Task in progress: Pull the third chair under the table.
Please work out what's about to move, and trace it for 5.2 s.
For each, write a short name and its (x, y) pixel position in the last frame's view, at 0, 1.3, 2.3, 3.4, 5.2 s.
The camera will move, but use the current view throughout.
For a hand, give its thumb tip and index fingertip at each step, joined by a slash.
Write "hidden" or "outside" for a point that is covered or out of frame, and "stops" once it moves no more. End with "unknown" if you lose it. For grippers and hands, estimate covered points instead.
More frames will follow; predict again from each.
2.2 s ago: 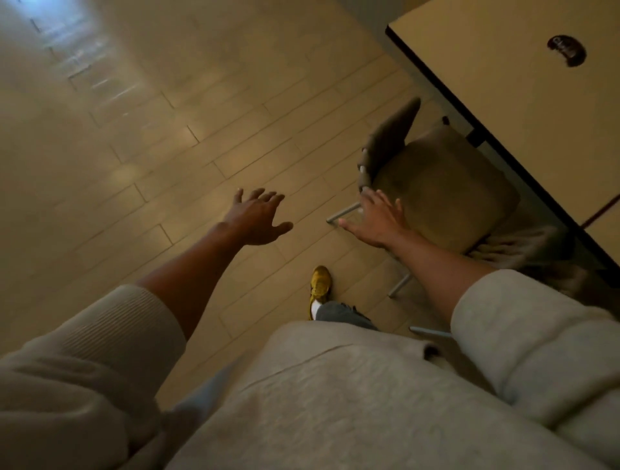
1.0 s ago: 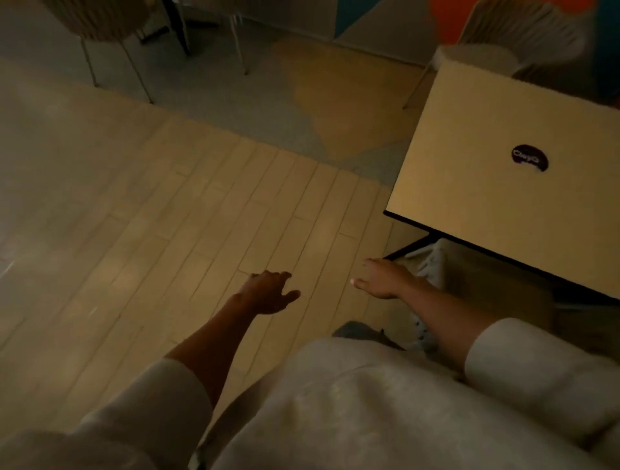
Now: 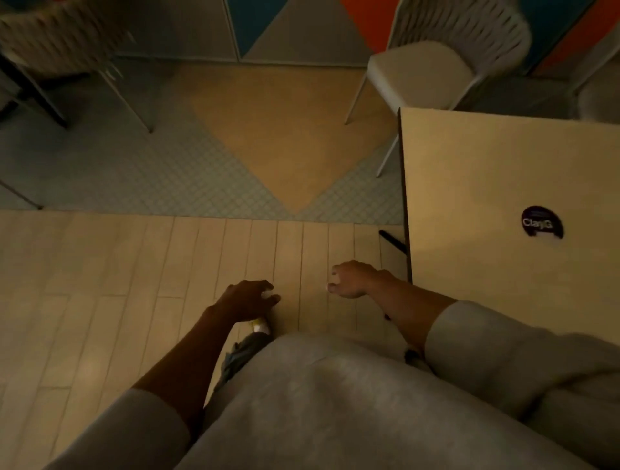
left hand: (280, 295)/(271, 286) (285, 20)/(285, 21) outside outside outside
right hand: (327, 288)/(334, 268) (329, 58)/(344, 64) outside outside (487, 66)/(491, 80)

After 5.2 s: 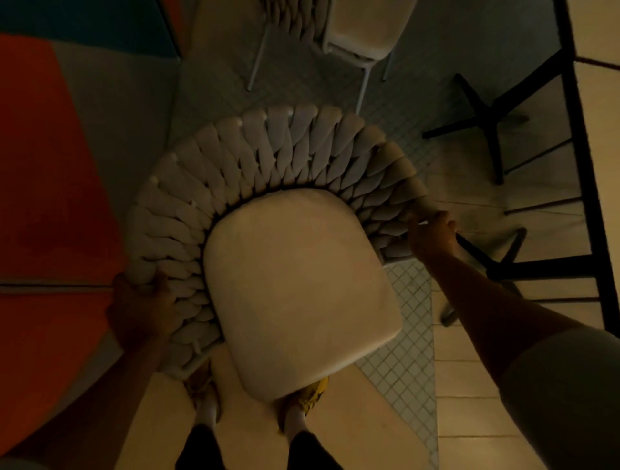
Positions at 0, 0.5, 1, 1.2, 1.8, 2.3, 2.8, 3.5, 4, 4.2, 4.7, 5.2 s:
woven-back chair with beige cushion: (286, 257) (284, 250) (282, 244) (274, 233) (271, 211) (272, 211) (274, 204) (276, 211) (275, 209) (275, 208) (280, 212) (295, 215)

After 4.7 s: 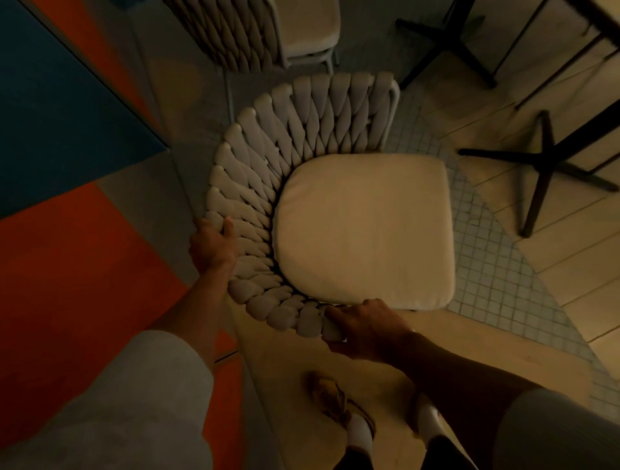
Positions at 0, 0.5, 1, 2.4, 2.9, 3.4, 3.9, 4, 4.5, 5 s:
woven-back chair with beige cushion: (334, 213) (347, 208) (357, 197) (360, 203) stops
left hand: (228, 220)/(207, 227) (252, 240)/(232, 251) (282, 243)/(263, 248) (225, 294)/(216, 294) (259, 224)/(249, 229) (255, 179)/(252, 184) (240, 191)/(233, 187) (236, 187)/(231, 185) (226, 171)/(233, 169) (244, 137)/(252, 140)
right hand: (329, 338)/(333, 318) (389, 331)/(376, 304) (424, 308)/(409, 283) (312, 294)/(321, 286) (335, 267)/(345, 263) (306, 231)/(325, 235) (278, 234)/(297, 244) (277, 233)/(296, 244) (260, 234)/(276, 241) (249, 199)/(264, 209)

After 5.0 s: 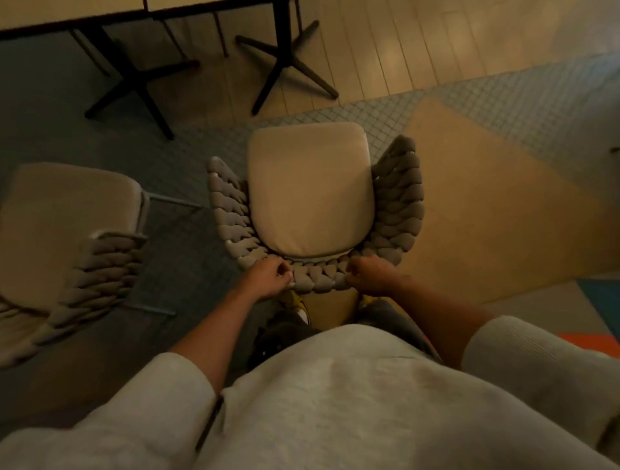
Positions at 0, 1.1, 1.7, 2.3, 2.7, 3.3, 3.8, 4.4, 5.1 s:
woven-back chair with beige cushion: (313, 205) (313, 205) (313, 204) (309, 197) (309, 185) (310, 181) (310, 182) (312, 176) (303, 133)
left hand: (290, 274)/(287, 270) (222, 241)/(219, 241) (237, 236)/(229, 242) (235, 232)/(229, 236) (233, 218)/(227, 224) (245, 226)/(221, 208) (307, 270)/(295, 251) (292, 255)/(302, 236) (292, 204)/(295, 192)
right hand: (348, 276)/(349, 269) (415, 219)/(411, 225) (404, 211)/(417, 219) (401, 201)/(412, 204) (401, 182)/(412, 187) (405, 190)/(416, 179) (348, 255)/(354, 234) (350, 248)/(354, 230) (344, 196)/(351, 177)

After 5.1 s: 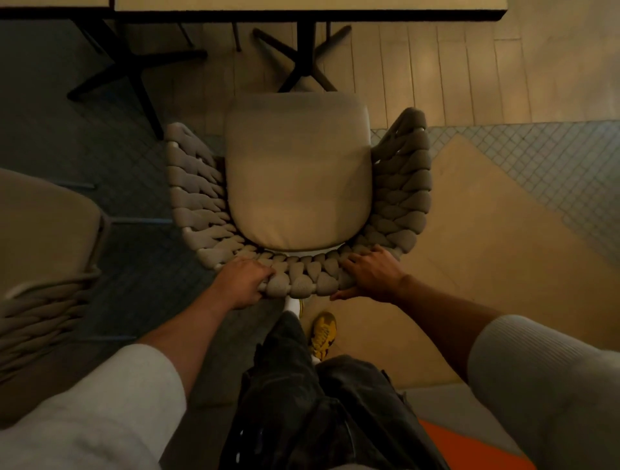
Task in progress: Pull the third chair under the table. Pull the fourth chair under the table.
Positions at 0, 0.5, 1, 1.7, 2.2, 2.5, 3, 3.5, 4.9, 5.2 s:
woven-back chair with beige cushion: (299, 192) (282, 135) (270, 102) (271, 99) (275, 112) (193, 141) stops
left hand: (267, 291)/(275, 272) (261, 238)/(262, 223) (237, 194)/(239, 182) (240, 197)/(246, 171) (231, 197)/(236, 190) (227, 198)/(232, 180) (60, 266)/(35, 238) outside outside outside
right hand: (333, 300)/(348, 265) (319, 239)/(333, 209) (301, 180)/(323, 171) (311, 173)/(320, 156) (307, 199)/(306, 178) (294, 192)/(292, 169) (172, 183)/(172, 156) outside outside outside

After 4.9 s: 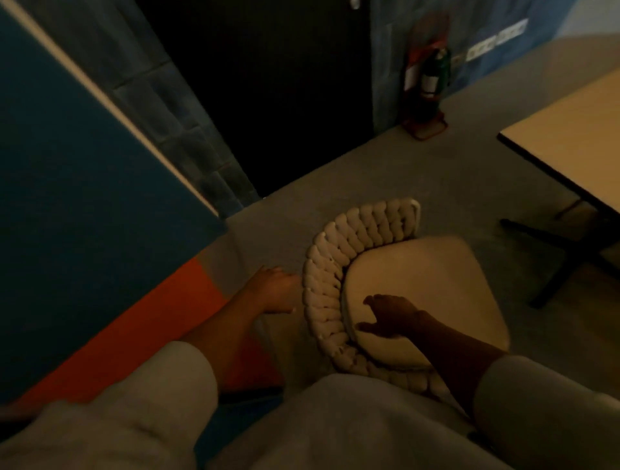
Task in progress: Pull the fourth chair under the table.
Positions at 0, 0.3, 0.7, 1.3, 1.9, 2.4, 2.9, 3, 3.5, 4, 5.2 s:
woven-back chair with beige cushion: (399, 296) (399, 296) (387, 295) (393, 298) (389, 299) (383, 305) (378, 317) (377, 318) (378, 319) (386, 314) (396, 305)
left hand: (297, 309)/(299, 277) (323, 281)/(333, 259) (325, 246)/(328, 233) (339, 232)/(331, 226) (334, 236)/(328, 228) (326, 247)/(321, 242) (315, 266)/(307, 258) (314, 266)/(306, 258) (335, 250)/(326, 241) (343, 242)/(332, 235) (302, 312)/(324, 300)
right hand: (358, 325)/(367, 298) (371, 323)/(390, 310) (370, 337)/(380, 352) (378, 363)/(378, 389) (373, 368)/(383, 397) (377, 383)/(382, 401) (383, 408)/(387, 421) (382, 407)/(394, 423) (434, 397)/(444, 420) (457, 382)/(464, 401) (344, 381)/(360, 366)

